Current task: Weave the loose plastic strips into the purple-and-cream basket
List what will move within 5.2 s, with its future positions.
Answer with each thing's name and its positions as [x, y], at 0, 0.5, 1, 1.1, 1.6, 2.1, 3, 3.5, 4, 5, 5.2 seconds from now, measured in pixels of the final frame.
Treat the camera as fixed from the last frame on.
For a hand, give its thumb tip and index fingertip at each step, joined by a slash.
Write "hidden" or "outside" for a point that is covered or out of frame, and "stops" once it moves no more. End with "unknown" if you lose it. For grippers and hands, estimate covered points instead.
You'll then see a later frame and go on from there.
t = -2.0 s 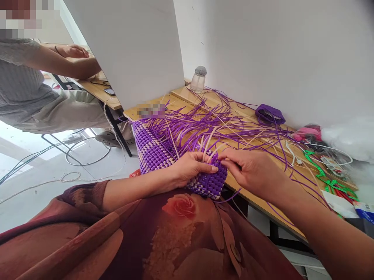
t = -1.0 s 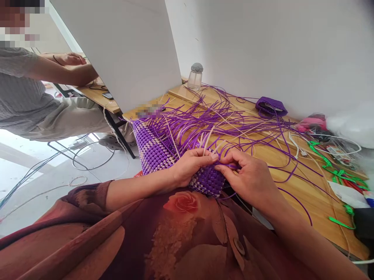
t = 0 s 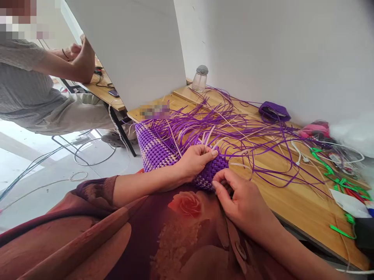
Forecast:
long purple plastic strip: [214, 177] [217, 185] [222, 156] [222, 156] [224, 156] [226, 180] [216, 154] hidden hidden [205, 145] [202, 150]
left hand: [222, 152]/[212, 158] [225, 156]/[215, 161] [224, 157]/[214, 162] [223, 154]/[215, 162] [225, 164]/[214, 163] [221, 165]/[212, 163] [224, 166]/[215, 163] [226, 165]/[215, 161] [225, 164]/[214, 162] [220, 159]/[219, 154] [219, 157]/[214, 156]
right hand: [214, 183]/[213, 186] [242, 195]/[228, 200] [226, 155]/[230, 162] [226, 155]/[230, 163] [228, 153]/[232, 157] [232, 185]/[231, 190] [217, 155]/[215, 156] unknown

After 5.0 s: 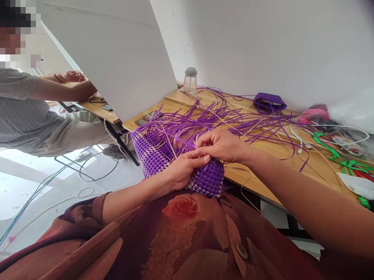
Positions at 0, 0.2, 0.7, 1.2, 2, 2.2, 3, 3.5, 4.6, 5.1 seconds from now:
long purple plastic strip: [198, 146] [195, 152] [202, 157] [204, 156] [202, 172] [205, 171] [205, 171] [204, 166] [218, 136] hidden
left hand: [213, 159]/[213, 154] [212, 157]/[208, 156] [209, 159]/[201, 160] [207, 159]/[197, 161] [205, 157]/[196, 159] [204, 154]/[199, 159] [203, 151]/[202, 161] [205, 157]/[203, 161] [208, 160]/[201, 165] [212, 168]/[210, 165]
right hand: [196, 153]/[200, 156] [199, 148]/[202, 153] [208, 157]/[206, 159] [207, 158]/[206, 157] [204, 182]/[205, 185] [205, 181]/[206, 183] [208, 174]/[211, 178] [198, 152]/[209, 159] [226, 117]/[228, 122] [220, 156]/[219, 161]

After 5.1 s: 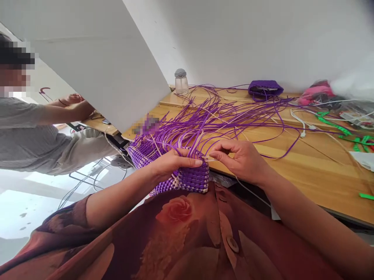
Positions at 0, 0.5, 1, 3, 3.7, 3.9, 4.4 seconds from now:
purple-and-cream woven basket: [169, 166] [172, 166] [192, 160] [185, 164] [190, 166] [190, 163] [188, 164]
long cream plastic strip: [213, 159] [222, 169] [265, 193] [271, 190] [262, 185] [262, 185] [266, 145]
left hand: [204, 165]/[203, 162] [208, 171]/[205, 165] [259, 195]/[258, 190] [261, 200]/[255, 184] [243, 178]/[237, 171] [238, 178]/[233, 172] [235, 169]/[229, 165]
right hand: [210, 152]/[211, 157] [213, 147]/[214, 150] [261, 177]/[250, 180] [249, 182]/[246, 177] [255, 161]/[255, 161] [245, 151]/[242, 151] [266, 149]/[261, 147]

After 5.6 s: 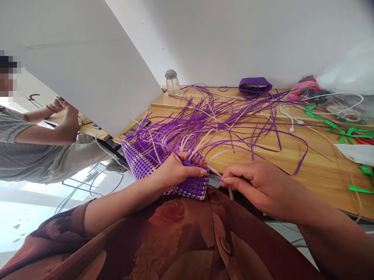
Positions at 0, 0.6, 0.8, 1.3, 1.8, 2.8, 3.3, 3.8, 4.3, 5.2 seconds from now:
purple-and-cream woven basket: [165, 167] [164, 167] [163, 166] [162, 166] [160, 167] [157, 168] [181, 177] [170, 176] [170, 167] [163, 168]
long cream plastic strip: [217, 174] [213, 170] [213, 158] [208, 163] [205, 163] [201, 174] [214, 177] [244, 183] [224, 148] [205, 161]
left hand: [210, 173]/[205, 167] [208, 170]/[202, 166] [205, 170]/[202, 165] [211, 175]/[201, 167] [207, 172]/[200, 167] [202, 171]/[193, 168] [251, 212]/[242, 194] [219, 171]/[204, 153] [224, 156]/[205, 146] [208, 165]/[197, 156]
right hand: [225, 173]/[230, 184] [216, 159]/[212, 155] [215, 163]/[213, 161] [201, 162]/[198, 161] [199, 159]/[196, 158] [206, 177]/[209, 186] unknown

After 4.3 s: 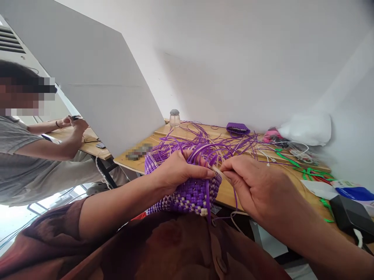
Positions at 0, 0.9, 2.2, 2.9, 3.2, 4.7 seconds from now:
purple-and-cream woven basket: [181, 182] [171, 186] [170, 186] stops
long cream plastic strip: [218, 170] [204, 182] [205, 184] [203, 186] stops
left hand: [218, 175]/[206, 169] [206, 184]/[197, 178] [200, 184]/[195, 184] [199, 184]/[192, 185] [200, 185]/[194, 185] [202, 190]/[196, 188]
right hand: [232, 175]/[223, 176] [209, 182]/[206, 180] [205, 179]/[213, 188] [209, 187]/[207, 188] [210, 196]/[208, 199] [204, 193]/[201, 197]

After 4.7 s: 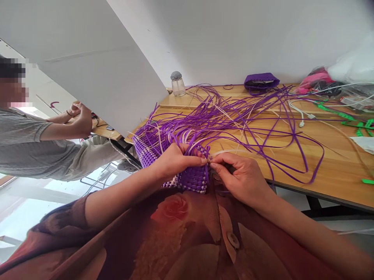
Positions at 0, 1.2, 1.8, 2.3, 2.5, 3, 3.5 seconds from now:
long cream plastic strip: [213, 159] [230, 169] [230, 169] [230, 169] [219, 165] [220, 169] [224, 171]
right hand: [214, 164]/[211, 169] [201, 155]/[205, 156] unknown

